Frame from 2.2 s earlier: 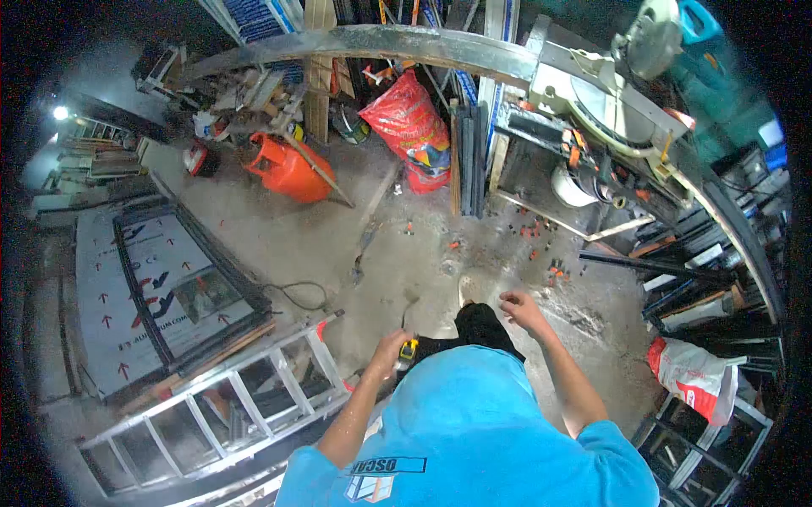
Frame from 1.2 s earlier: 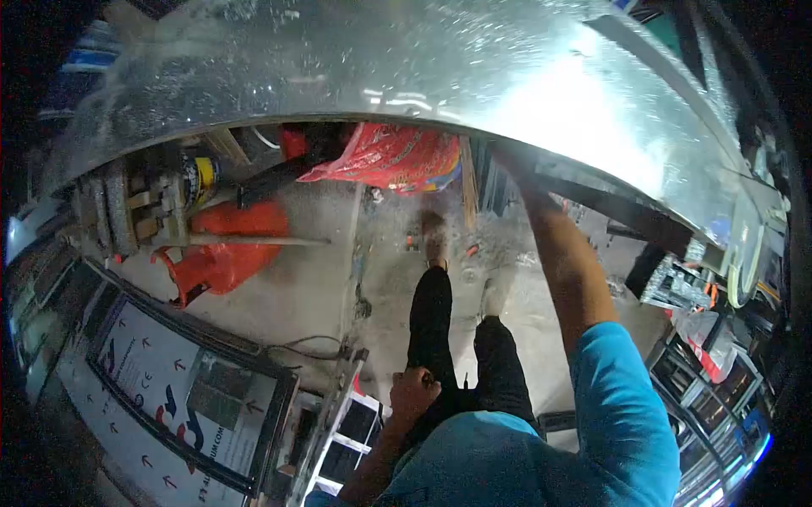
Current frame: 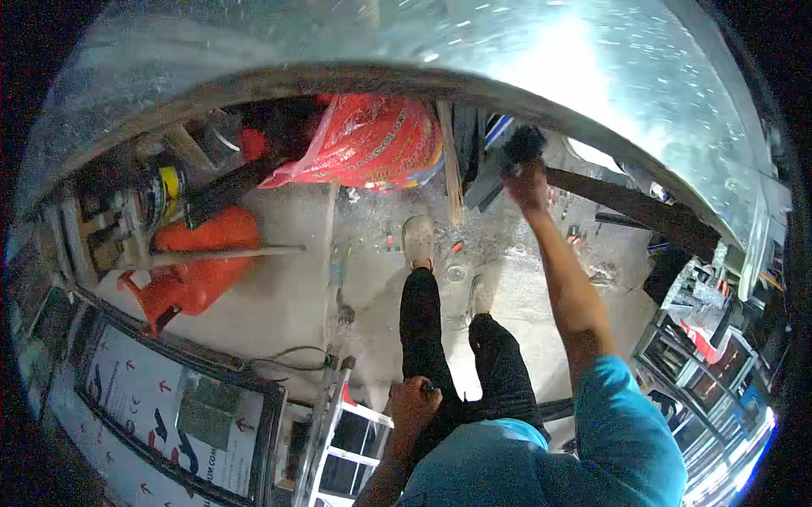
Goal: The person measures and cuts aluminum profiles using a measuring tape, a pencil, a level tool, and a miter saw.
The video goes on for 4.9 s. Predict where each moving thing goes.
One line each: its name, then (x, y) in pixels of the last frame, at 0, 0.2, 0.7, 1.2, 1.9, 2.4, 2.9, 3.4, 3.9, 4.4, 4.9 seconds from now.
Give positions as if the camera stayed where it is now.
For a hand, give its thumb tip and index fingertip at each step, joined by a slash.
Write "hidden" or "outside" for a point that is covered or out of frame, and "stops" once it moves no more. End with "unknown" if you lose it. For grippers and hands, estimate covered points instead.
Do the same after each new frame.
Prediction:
yellow tape measure: (428, 388) (433, 387) (440, 388) (438, 386) (439, 379) (426, 371) (363, 328) (433, 384) (446, 357) stops
long dark gray aluminum profile: (504, 169) (514, 190) (503, 159) (486, 175) (486, 242) (479, 335) (366, 108) outside stops
left hand: (436, 391)/(426, 384) (442, 391)/(431, 383) (451, 390)/(440, 382) (450, 388)/(439, 381) (452, 380)/(441, 370) (483, 343)/(461, 302) (288, 216)/(353, 189) (452, 361)/(445, 361) (449, 357)/(444, 350) (450, 353)/(443, 348) (452, 351)/(446, 345)
right hand: (500, 167)/(511, 147) (515, 200)/(523, 178) (495, 161)/(510, 150) (494, 131)/(498, 118) (482, 194)/(488, 178) (370, 474)/(344, 408) unknown

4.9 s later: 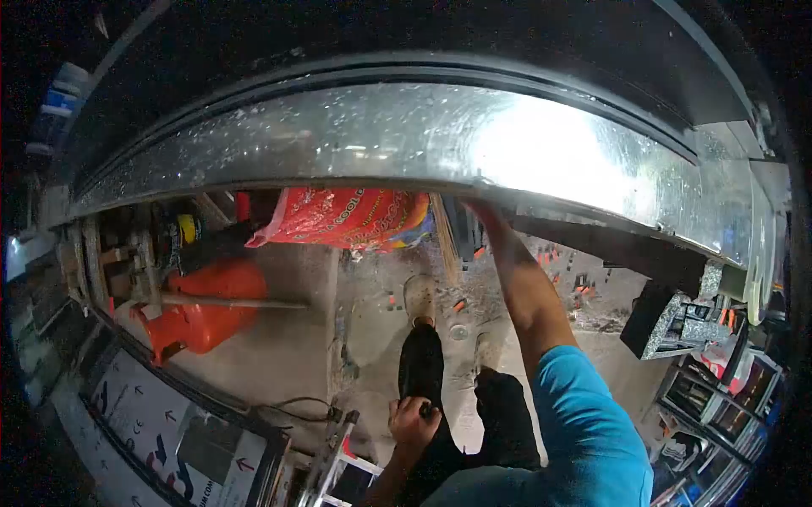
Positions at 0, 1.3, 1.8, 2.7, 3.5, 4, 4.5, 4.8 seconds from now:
yellow tape measure: (426, 409) (420, 423) (386, 444) (651, 471) (758, 352) (761, 406) hidden hidden
short dark gray aluminum profile: (472, 231) (511, 262) (439, 355) (691, 295) (733, 219) (726, 213) stops
left hand: (434, 409)/(428, 403) (431, 416)/(423, 407) (397, 431)/(409, 404) (755, 379)/(715, 394) (786, 294)/(769, 316) unknown
right hand: (465, 177)/(475, 173) (531, 289)/(536, 281) (583, 409)/(577, 388) (712, 454)/(698, 444) unknown

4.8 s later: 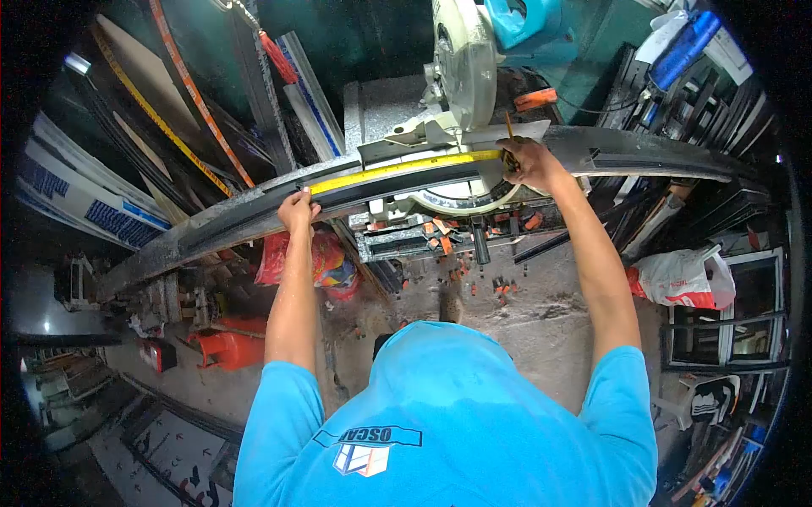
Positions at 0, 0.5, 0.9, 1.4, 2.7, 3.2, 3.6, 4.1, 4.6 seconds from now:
yellow tape measure: (510, 161) (508, 161) (640, 180) (572, 220) (567, 208) (564, 211) (563, 208) (558, 211) (553, 214)
yellow pencil: (509, 127) (509, 125) (658, 161) (592, 216) hidden hidden hidden (504, 138) (500, 161)
left hand: (307, 186)/(308, 192) (309, 188)/(305, 191) (309, 188)/(306, 194) (308, 189)/(305, 191) (302, 191)/(300, 193) (352, 176)/(344, 166) (407, 166)/(401, 164) stops
right hand: (508, 179)/(499, 142) (508, 181)/(502, 139) (625, 187)/(638, 167) (564, 189)/(573, 201) (479, 145)/(474, 139) (477, 150)/(475, 147) (477, 152)/(473, 141) (511, 138)/(499, 129) (482, 152)/(477, 149)

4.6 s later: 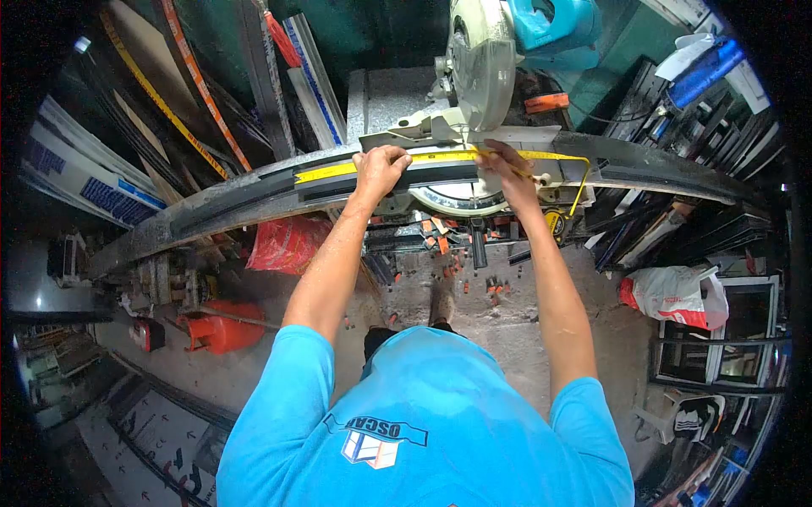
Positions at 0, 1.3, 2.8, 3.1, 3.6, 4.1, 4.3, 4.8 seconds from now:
yellow tape measure: (556, 223) (554, 222) (555, 222) (559, 222) (586, 260) (556, 285) (567, 255) (557, 226)
short dark gray aluminum profile: (390, 177) (387, 180) (390, 178) (392, 178) (411, 177) (411, 177) (411, 177) (414, 169)
yellow pencil: (507, 165) (499, 161) (570, 214) (560, 222) (579, 269) (555, 289) (576, 246) hidden
left hand: (409, 159)/(405, 158) (410, 159)/(404, 157) (409, 160)/(404, 159) (409, 159)/(404, 158) (388, 155)/(382, 150) (495, 264)/(505, 258) (452, 213)/(457, 196) (435, 173)/(435, 154)
right hand: (489, 154)/(484, 150) (477, 155)/(484, 160) (560, 191)/(572, 188) (537, 213)/(577, 217) (588, 263)/(583, 243) (539, 289)/(548, 273) (554, 257)/(574, 239) (552, 231)/(563, 204)

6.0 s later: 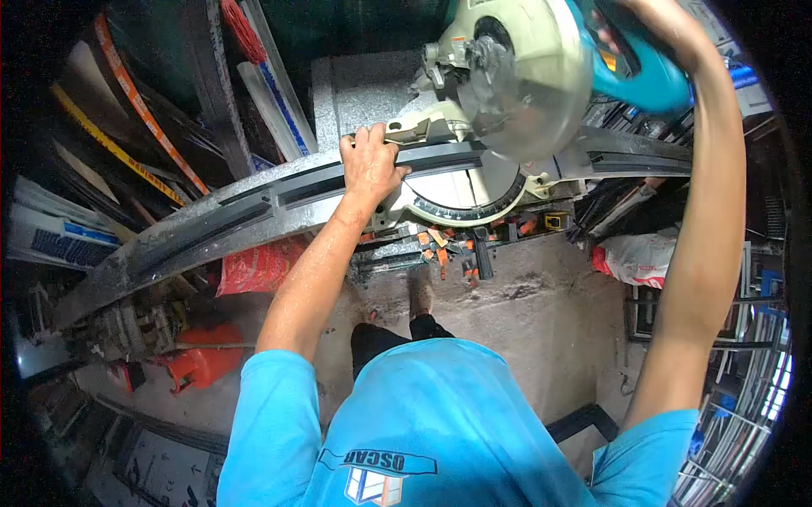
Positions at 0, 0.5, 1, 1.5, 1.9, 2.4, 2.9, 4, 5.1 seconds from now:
yellow pencil: hidden (636, 148) (637, 148) (668, 161) (671, 96) (652, 152) (651, 154) (615, 191) (593, 202)
Makita miter saw with teal handle: (527, 74) (520, 118) (518, 120) (519, 121) (521, 103) (515, 121) (513, 124) (502, 133) (502, 136)
right hand: outside/(604, 3) (597, 106)/(602, 101) (597, 107)/(602, 102) (636, 98)/(602, 108) (631, 56)/(604, 90) (629, 103)/(597, 125) (630, 105)/(599, 132) (612, 153)/(582, 154) (598, 178)/(578, 184)

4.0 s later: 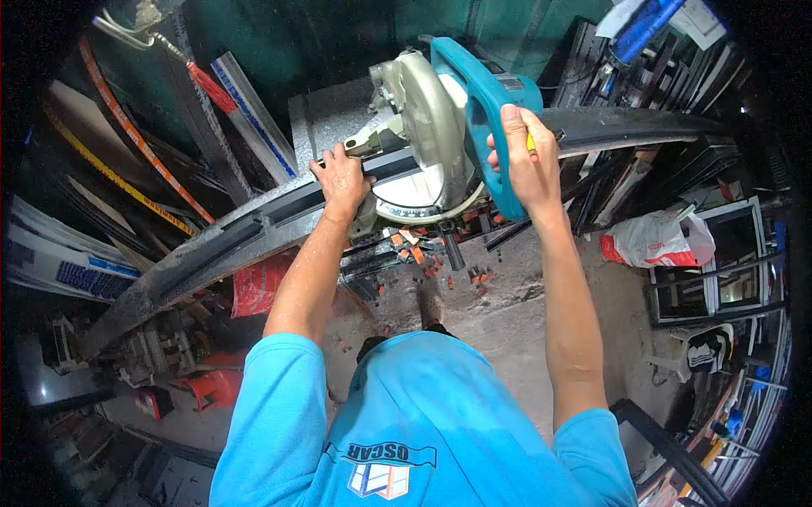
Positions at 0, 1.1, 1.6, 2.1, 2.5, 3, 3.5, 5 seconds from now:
long dark gray aluminum profile: (203, 260) (203, 260) (203, 260) (203, 260) (203, 260) (203, 260) (192, 269) (228, 242)
short dark gray aluminum profile: (341, 185) (348, 180) (343, 176) (313, 193) (309, 198) (294, 208) (299, 204) (318, 191)
yellow pencil: (532, 144) (519, 164) (515, 178) (517, 157) (521, 152) (523, 169) (531, 168) (519, 172)
Makita miter saw with teal handle: (434, 127) (465, 132) (465, 135) (462, 136) (445, 136) (419, 130) (425, 133) (427, 142)
left hand: (370, 181)/(355, 167) (372, 182)/(355, 166) (369, 182)/(352, 165) (337, 194)/(324, 178) (336, 195)/(323, 179) (306, 211)/(290, 190) (254, 232)/(239, 217) (292, 212)/(291, 193)
right hand: (507, 106)/(494, 121) (508, 136)/(503, 152) (506, 152)/(502, 161) (490, 149)/(505, 149) (487, 144)/(505, 146) (489, 155)/(497, 143) (493, 150)/(503, 143) (487, 156)/(501, 143)

